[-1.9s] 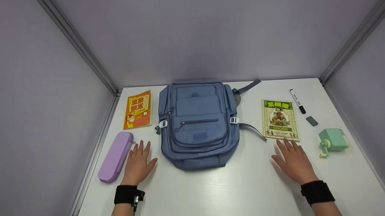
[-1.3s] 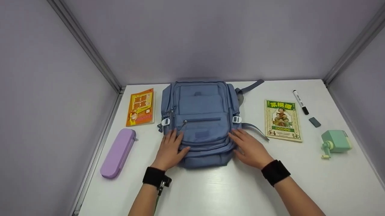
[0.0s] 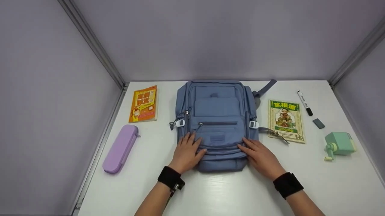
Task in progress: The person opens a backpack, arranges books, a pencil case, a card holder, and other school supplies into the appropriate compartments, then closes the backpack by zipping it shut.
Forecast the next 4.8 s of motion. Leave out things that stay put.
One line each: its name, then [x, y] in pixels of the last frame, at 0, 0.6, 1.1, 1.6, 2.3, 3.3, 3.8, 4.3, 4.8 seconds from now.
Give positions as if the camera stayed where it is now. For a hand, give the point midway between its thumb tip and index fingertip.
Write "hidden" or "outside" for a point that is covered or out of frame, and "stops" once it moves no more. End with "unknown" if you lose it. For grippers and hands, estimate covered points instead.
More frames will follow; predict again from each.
left hand: [202, 140] [176, 124] [177, 123] [177, 122] [177, 124] [178, 141] [177, 149] stops
right hand: [242, 149] [238, 149] [197, 154] [183, 141] [188, 141] [187, 140] [188, 140] [186, 141] [204, 158]

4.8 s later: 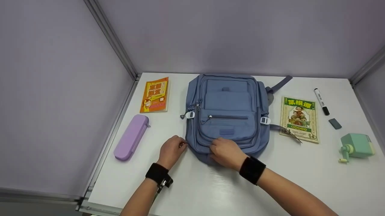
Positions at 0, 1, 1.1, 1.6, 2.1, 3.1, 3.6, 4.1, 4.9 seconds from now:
left hand: [187, 143] [190, 145] [192, 146] [200, 151] [204, 150] [217, 153] [217, 153] [217, 155] [226, 156]
right hand: [212, 151] [220, 143] [220, 143] [220, 143] [221, 143] [229, 146] [248, 148] [249, 146] [242, 144]

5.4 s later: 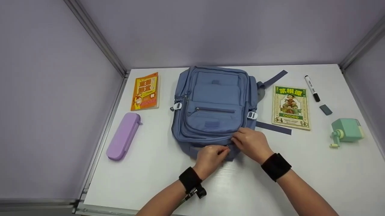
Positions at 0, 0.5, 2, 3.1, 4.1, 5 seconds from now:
left hand: [229, 149] [230, 150] [223, 140] [221, 141] [239, 139] [236, 136]
right hand: [232, 137] [236, 146] [231, 149] [246, 144] [244, 144] [253, 133]

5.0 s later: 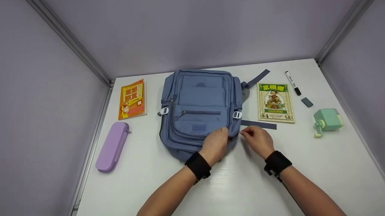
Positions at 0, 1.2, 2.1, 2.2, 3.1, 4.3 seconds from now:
left hand: [225, 135] [221, 135] [222, 135] [223, 135] [227, 136] [187, 126]
right hand: [241, 131] [244, 114] [243, 110] [244, 110] [228, 134] [233, 118]

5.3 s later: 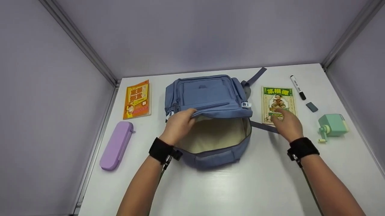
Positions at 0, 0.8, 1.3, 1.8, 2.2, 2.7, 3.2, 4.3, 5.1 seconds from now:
green and cream illustrated book: [279, 106] [279, 106] [278, 106] [279, 105] [280, 101] [281, 107] [282, 130] [219, 126] [214, 125]
right hand: [274, 112] [284, 115] [285, 118] [294, 113] [295, 107] [298, 115] [302, 134] [240, 126] [228, 118]

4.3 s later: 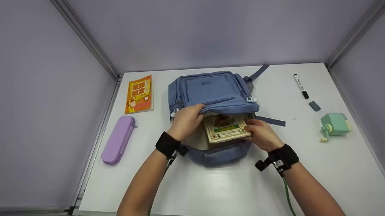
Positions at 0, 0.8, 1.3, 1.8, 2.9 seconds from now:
left hand: [205, 109] [205, 111] [206, 112] [206, 114] [206, 123]
right hand: [243, 123] [232, 115] [233, 114] [263, 114] [239, 120]

